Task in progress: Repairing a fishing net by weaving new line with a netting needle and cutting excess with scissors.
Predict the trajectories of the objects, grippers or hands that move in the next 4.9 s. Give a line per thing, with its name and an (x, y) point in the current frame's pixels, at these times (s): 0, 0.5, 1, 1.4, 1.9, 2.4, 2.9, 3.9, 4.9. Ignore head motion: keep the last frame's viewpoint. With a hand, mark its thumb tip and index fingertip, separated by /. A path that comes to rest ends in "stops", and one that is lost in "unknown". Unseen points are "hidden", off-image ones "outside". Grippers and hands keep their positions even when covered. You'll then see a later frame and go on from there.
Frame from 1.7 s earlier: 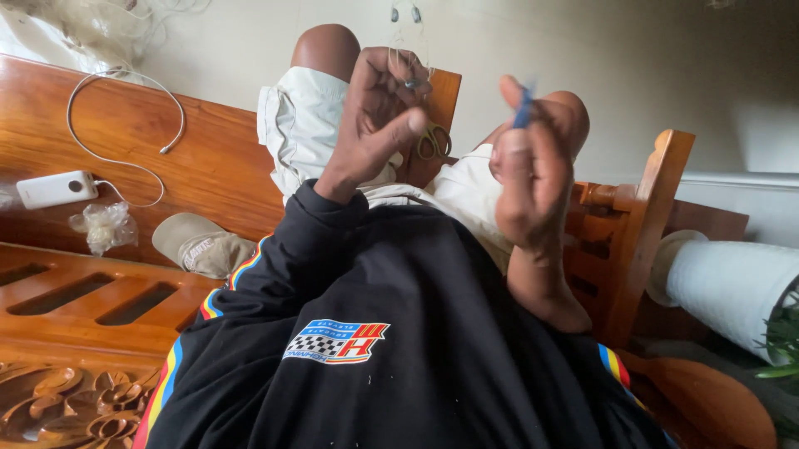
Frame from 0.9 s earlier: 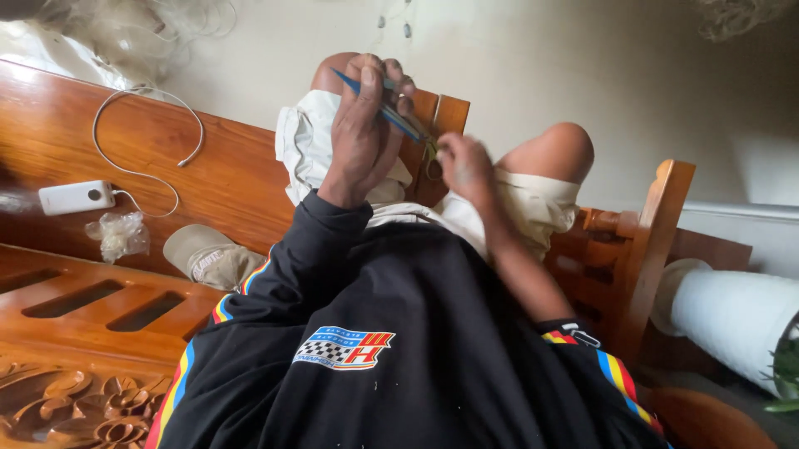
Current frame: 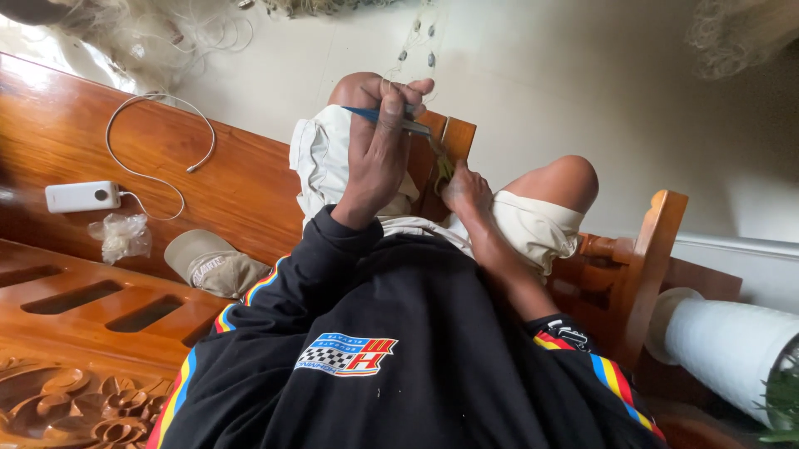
blue netting needle: (387, 120) (392, 120) (413, 128) (407, 120) (451, 107) (519, 103) (550, 125) (735, 111) (711, 113)
green-handled scissors: (442, 157) (492, 137) (485, 133) (481, 136) (472, 147) (462, 161) stops
fishing net with weighted line: (416, 60) (413, 58) (439, 66) (427, 58) (469, 46) (537, 54) (538, 42) (661, 37) (619, 64)
left hand: (390, 95)/(402, 98) (390, 92)/(402, 96) (419, 107)/(427, 109) (405, 88)/(411, 92) (463, 82)/(465, 85) (546, 98)/(548, 103) (527, 71)/(528, 76) (490, 17)/(497, 16) (488, 34)/(509, 21)
right hand: (451, 188)/(457, 169) (481, 146)/(509, 114) (480, 143)/(503, 113) (476, 159)/(489, 132) (465, 164)/(462, 164) (529, 131)/(531, 119) (564, 113)/(535, 106) (726, 82)/(709, 88) (712, 85)/(692, 92)

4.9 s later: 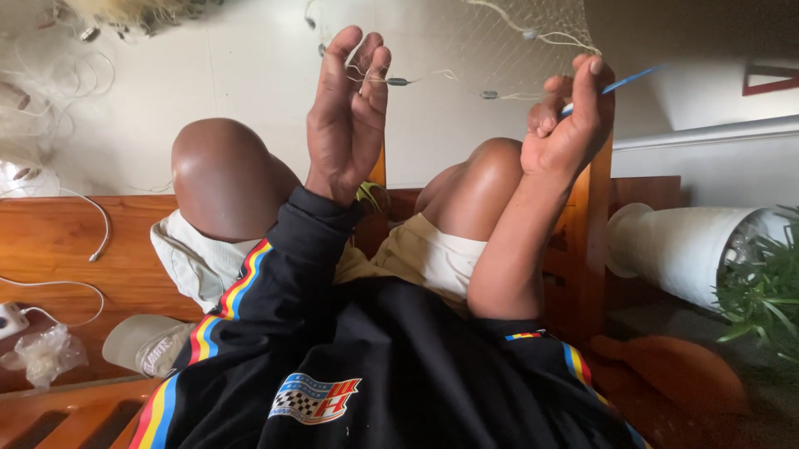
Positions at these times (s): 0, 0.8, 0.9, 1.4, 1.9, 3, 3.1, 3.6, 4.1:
blue netting needle: (604, 91) (583, 86) (582, 84) (537, 83) (498, 80) hidden hidden hidden (361, 180)
green-handled scissors: (370, 195) (370, 195) (370, 195) hidden hidden hidden hidden (354, 200) (353, 185)
fishing net with weighted line: (493, 60) (484, 62) (483, 64) (444, 62) (407, 72) (270, 92) (269, 85) (255, 71) (257, 63)
left hand: (335, 63)/(355, 37) (396, 92)/(385, 63) (387, 88)/(390, 81) (313, 86)/(327, 91) (286, 112)/(298, 119) (283, 117)/(298, 118) (276, 116)/(290, 115) (261, 113)/(276, 112) (266, 119)/(277, 118)
right hand: (597, 61)/(580, 69) (563, 61)/(552, 67) (562, 60)/(549, 66) (508, 66)/(505, 71) (470, 67)/(467, 74) (350, 183)/(367, 189) (353, 201)/(362, 198) (364, 195)/(368, 181) (360, 195)/(373, 175)

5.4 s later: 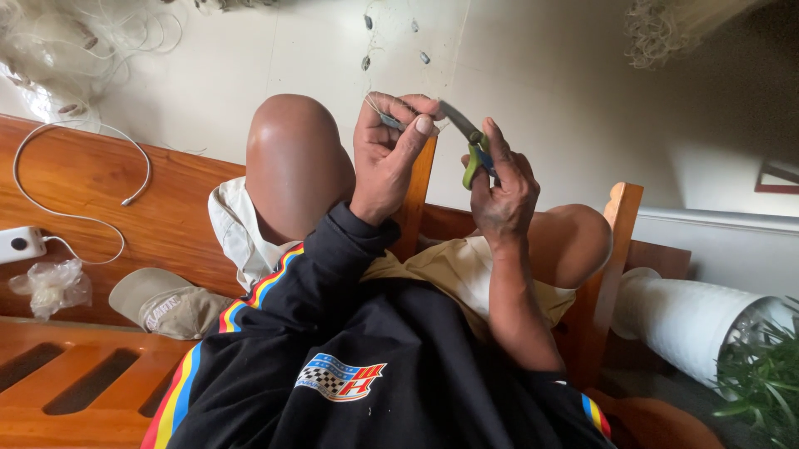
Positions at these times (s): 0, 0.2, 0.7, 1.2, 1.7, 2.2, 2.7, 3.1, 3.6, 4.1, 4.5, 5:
blue netting needle: (484, 160) (489, 162) (485, 159) (485, 165) (487, 167) (494, 159) (502, 148) (510, 137) (521, 123) (529, 131) (568, 136) (570, 147)
green-handled scissors: (473, 142) (478, 143) (467, 142) (463, 145) (469, 150) (478, 144) (435, 163) (407, 175) (378, 188) stops
fishing net with weighted line: (396, 69) (390, 65) (392, 64) (390, 68) (395, 74) (389, 70) (385, 57) (381, 49) (431, 64) (477, 59) (451, 63) (438, 59)
left hand: (426, 118)/(412, 119) (428, 119)/(406, 115) (426, 112)/(396, 124) (426, 120)/(405, 128) (428, 123)/(412, 132) (423, 115)/(403, 126) (377, 93)/(390, 100) (392, 97)/(395, 89) (451, 128)/(457, 110) (511, 164)/(499, 124) (486, 150)/(475, 124) (471, 138)/(458, 114)
right hand: (468, 156)/(490, 123) (468, 162)/(495, 128) (468, 161)/(489, 124) (472, 164)/(486, 129) (477, 166)/(489, 132) (473, 165)/(490, 135) (408, 208)/(416, 178) (399, 205)/(410, 186) (531, 118)/(517, 112) (547, 126)/(531, 122) (606, 140)/(593, 128) (598, 139)/(588, 126)

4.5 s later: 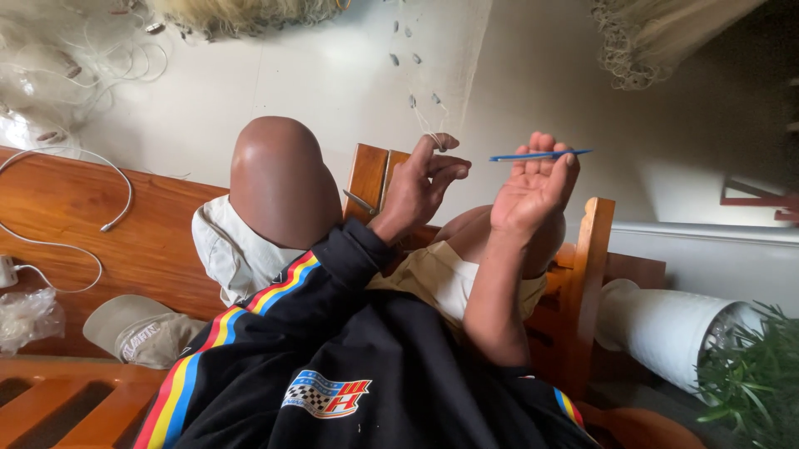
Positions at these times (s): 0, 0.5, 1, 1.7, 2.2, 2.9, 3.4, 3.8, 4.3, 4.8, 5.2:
blue netting needle: (539, 155) (542, 164) (537, 162) (538, 163) (522, 166) (483, 169) (488, 176) (515, 183) (539, 209) (532, 229) (545, 226)
fishing net with weighted line: (429, 90) (417, 86) (415, 89) (443, 89) (421, 89) (421, 90) (421, 90) (412, 106) (422, 144) (444, 152) (439, 148)
left hand: (465, 168)/(454, 145) (450, 157)/(438, 136) (460, 164)/(448, 134) (473, 181)/(467, 140) (457, 167)/(448, 140) (456, 165)/(449, 147) (454, 162)/(444, 133) (450, 170)/(434, 140) (457, 207)/(446, 185) (476, 228)/(460, 196) (451, 204)/(448, 186)
right hand: (574, 157)/(562, 147) (567, 157)/(557, 145) (558, 154)/(547, 143) (564, 158)/(549, 144) (533, 151)/(525, 147) (455, 173)/(457, 154) (457, 168)/(461, 159) (484, 172)/(484, 171) (500, 200)/(501, 194) (480, 226)/(489, 203) (505, 209)/(504, 205)

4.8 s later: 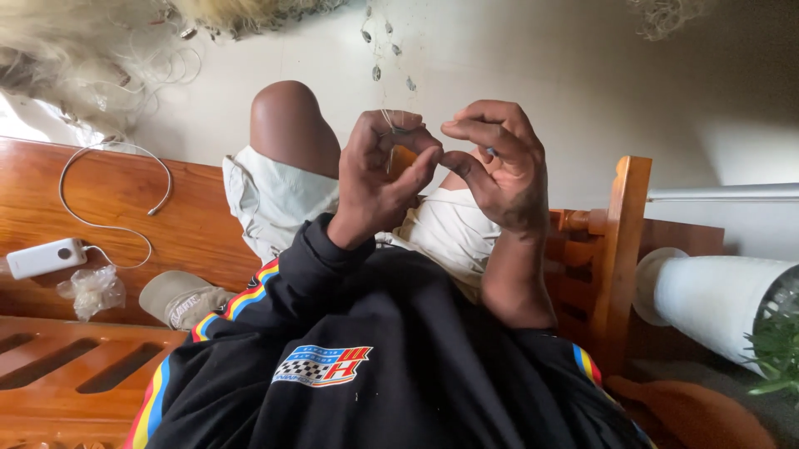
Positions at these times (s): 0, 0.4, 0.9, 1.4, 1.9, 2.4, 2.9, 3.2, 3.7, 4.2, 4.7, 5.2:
blue netting needle: (491, 151) (500, 143) (465, 128) (448, 112) (442, 99) (449, 114) (447, 119) (447, 117) (449, 121) (422, 121) (391, 116) (400, 101)
fishing net with weighted line: (393, 77) (389, 75) (350, 66) (345, 72) (332, 69) (342, 71) (343, 69) (345, 68) (343, 71) (327, 71) (327, 71) (334, 65)
left hand: (436, 157)/(417, 124) (408, 133)/(406, 116) (364, 118)/(353, 121) (358, 109)/(341, 119) (365, 107)/(342, 123) (379, 111)/(349, 122) (383, 112)/(349, 118) (383, 109)/(350, 117) (382, 109)/(350, 118) (369, 113)/(329, 123) (374, 115)/(332, 124) (391, 109)/(344, 118)
right hand: (439, 153)/(443, 126) (456, 128)/(457, 126) (424, 118)/(422, 120) (405, 105)/(404, 107) (397, 93)/(396, 99) (412, 100)/(408, 97) (413, 103)/(408, 99) (411, 102)/(405, 98) (413, 108)/(406, 102) (440, 120)/(404, 100) (402, 117)/(402, 123) (418, 102)/(415, 91)

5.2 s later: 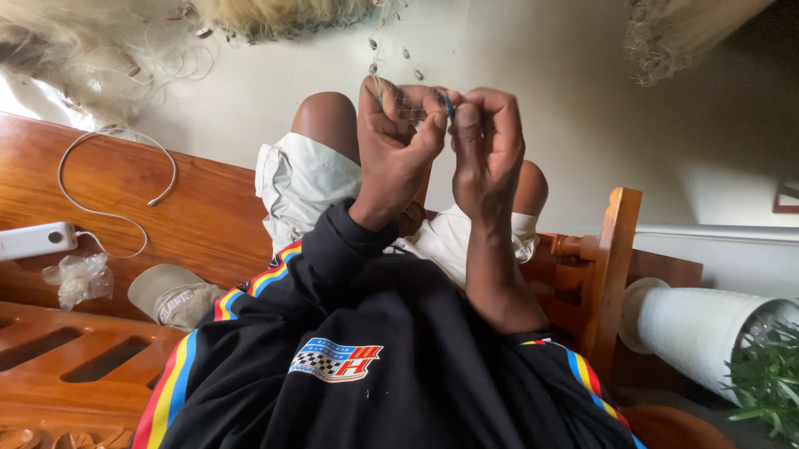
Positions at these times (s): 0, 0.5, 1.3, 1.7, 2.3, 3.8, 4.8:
blue netting needle: (449, 109) (461, 108) (443, 129) (493, 109) (497, 148) (411, 290) (393, 118)
fishing net with weighted line: (395, 70) (403, 51) (396, 66) (403, 70) (409, 77) (366, 85) (370, 76)
left hand: (441, 115)/(395, 119) (449, 96)/(413, 116) (434, 104)/(390, 111) (441, 114)/(401, 120) (431, 118)/(396, 122) (366, 121)/(348, 136) (382, 119)/(360, 141)
right hand: (468, 111)/(464, 101) (461, 130)/(451, 103) (454, 141)/(444, 132) (494, 126)/(499, 96) (480, 157)/(471, 147) (438, 267)/(407, 261) (401, 130)/(396, 93)

